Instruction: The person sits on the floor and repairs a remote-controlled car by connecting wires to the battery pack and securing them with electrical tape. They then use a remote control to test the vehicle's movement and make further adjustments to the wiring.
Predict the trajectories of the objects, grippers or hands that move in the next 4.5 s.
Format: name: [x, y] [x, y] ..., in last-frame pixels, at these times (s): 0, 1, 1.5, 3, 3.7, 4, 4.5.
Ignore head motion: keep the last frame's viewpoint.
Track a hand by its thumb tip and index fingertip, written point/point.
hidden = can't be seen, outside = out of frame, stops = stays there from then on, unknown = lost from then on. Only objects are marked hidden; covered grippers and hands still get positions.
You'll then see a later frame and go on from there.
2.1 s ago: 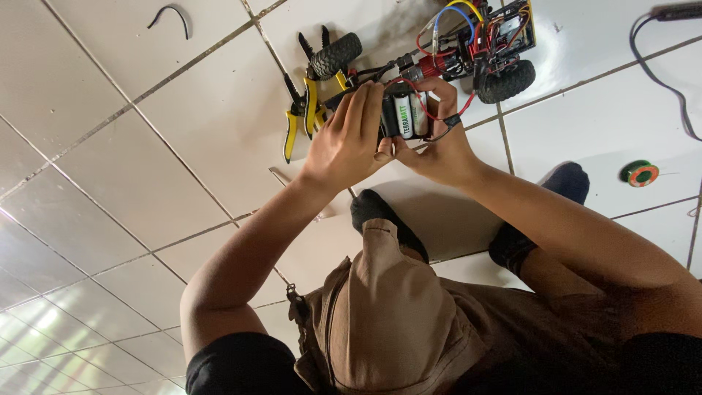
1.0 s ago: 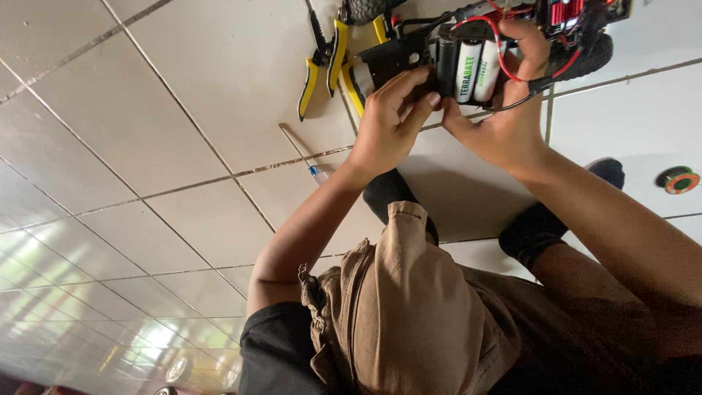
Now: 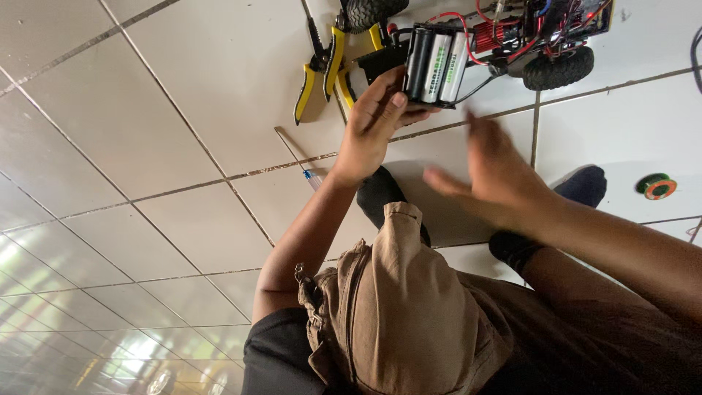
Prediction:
black battery holder with white cells: [435, 66] [409, 73] [397, 77] [405, 71] [412, 69] [411, 69] [409, 73]
left hand: [400, 94]/[410, 65] [394, 92]/[405, 72] [396, 91]/[405, 70] [378, 102]/[385, 78] [390, 91]/[388, 69] [390, 90]/[389, 68] [389, 85]/[385, 60]
right hand: [433, 177]/[460, 113] [402, 94]/[428, 21] [406, 93]/[431, 27] [428, 126]/[446, 27] [426, 120]/[454, 39] [422, 118]/[456, 41] [408, 119]/[457, 66]

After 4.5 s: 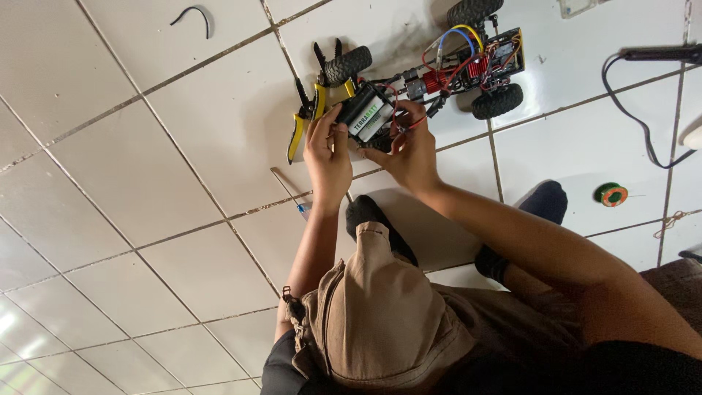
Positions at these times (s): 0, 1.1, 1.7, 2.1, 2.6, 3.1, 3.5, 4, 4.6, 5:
black battery holder with white cells: [366, 114] [360, 118] [360, 116] [362, 118] [357, 116] [487, 20] stops
tan rubber band: [670, 223] [670, 223] [670, 223] [670, 223] [670, 223] [670, 223] [670, 223] [670, 223] [670, 223] [661, 274]
left hand: [342, 124]/[336, 105] [370, 146]/[337, 107] [360, 143]/[338, 97] [357, 142]/[337, 96] [358, 140]/[329, 92] [345, 149]/[309, 109] [298, 223]/[270, 208] [251, 298]/[223, 294] [209, 238]/[189, 228] [259, 227]/[249, 216]
right hand: [362, 151]/[395, 106] [402, 143]/[409, 103] [404, 131]/[405, 121] [402, 133]/[400, 127] [400, 137]/[404, 133] [405, 167]/[404, 128] [616, 293]/[586, 228] [488, 374]/[515, 275] [600, 220]/[599, 206] [655, 260]/[655, 259]

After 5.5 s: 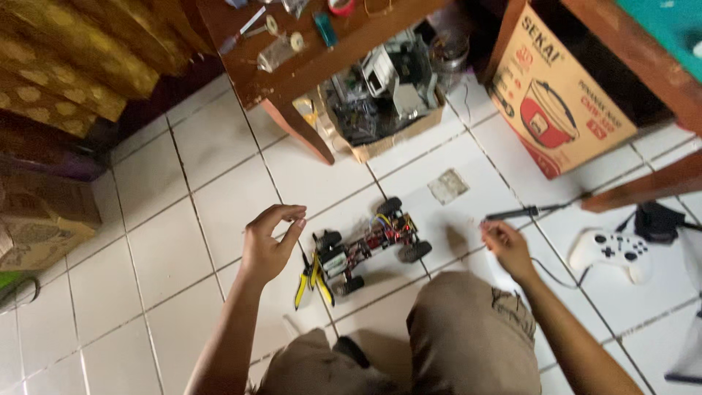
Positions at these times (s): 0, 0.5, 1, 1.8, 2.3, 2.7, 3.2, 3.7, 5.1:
black pistol-grip remote control: hidden hidden hidden outside outside [191, 68] [294, 225] [304, 241] [317, 249]
tan rubber band: [483, 227] [387, 128] [422, 97] [464, 59] [464, 84] [465, 108] [465, 144] [464, 166] [471, 174]
left hand: [297, 222]/[297, 210] [112, 178]/[108, 173] outside outside unknown
right hand: [483, 233]/[481, 228] [386, 133]/[382, 133] [473, 52]/[473, 50] [469, 65]/[471, 63] [455, 36]/[456, 32] outside [479, 131]/[475, 138] [479, 155]/[475, 162] [486, 165]/[483, 172]

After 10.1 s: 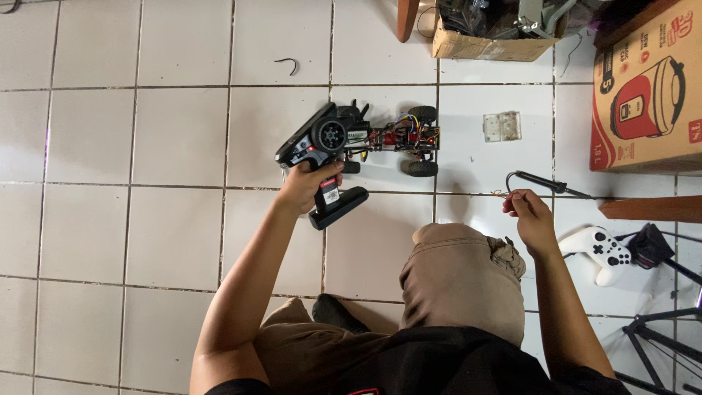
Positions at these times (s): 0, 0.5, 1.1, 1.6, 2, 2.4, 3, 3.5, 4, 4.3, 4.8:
black battery holder with white cells: [355, 135] [355, 135] [355, 135] [355, 135] [355, 135] [355, 135] [355, 135] [225, 136] [235, 137] [244, 139] [247, 144]
black pistol-grip remote control: [321, 161] [315, 161] [315, 163] [284, 168] [302, 248] [328, 241] [352, 237] [359, 235] [361, 234] [344, 225] [343, 221]
tan rubber band: [498, 193] [497, 195] [500, 199] [509, 212] [514, 209] [520, 204] [387, 168] [294, 142] [292, 148] [295, 149] [289, 154]
left hand: [339, 167]/[338, 162] [333, 165]/[331, 160] [333, 167]/[331, 163] [303, 173]/[299, 168] [318, 250]/[309, 242] [340, 249]/[329, 236] [344, 237]/[346, 226] [346, 238]/[351, 221] [347, 230]/[353, 215] [320, 233]/[322, 206] [276, 201]/[275, 188]
right hand: [516, 196]/[507, 199] [514, 197]/[505, 201] [516, 199]/[506, 204] [522, 212]/[516, 212] [529, 206]/[523, 207] [538, 200]/[529, 207] [359, 177]/[366, 132] [303, 173]/[299, 139] [305, 170]/[293, 141] [307, 168]/[295, 142] [301, 172]/[291, 146]

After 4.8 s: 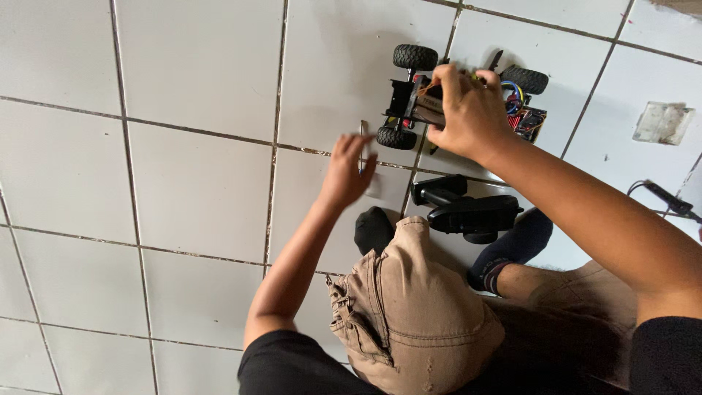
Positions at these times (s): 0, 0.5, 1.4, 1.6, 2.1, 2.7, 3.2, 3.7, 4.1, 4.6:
black battery holder with white cells: [431, 106] [414, 107] [419, 103] [417, 102] [416, 103] [421, 104] [421, 104] [421, 104] hidden hidden
tan rubber band: [424, 90] [412, 84] [430, 71] [443, 63] [442, 66] [418, 84] [407, 118] [428, 121] [425, 110] [420, 99]
left hand: [373, 157]/[375, 137] [391, 116]/[392, 85] [403, 129]/[404, 78] [403, 126]/[404, 73] [400, 126]/[393, 66] [350, 118]/[353, 121] [393, 118]/[402, 125] [414, 129]/[421, 138] [381, 136]/[389, 143] [404, 104]/[417, 104]
right hand: [433, 126]/[440, 81] [422, 115]/[424, 75] [441, 118]/[447, 60] [454, 85]/[463, 61] [462, 61]/[456, 73] [478, 31]/[491, 64] [418, 145]/[413, 122] [446, 126]/[440, 126] [464, 94]/[453, 100] [435, 115]/[431, 108]

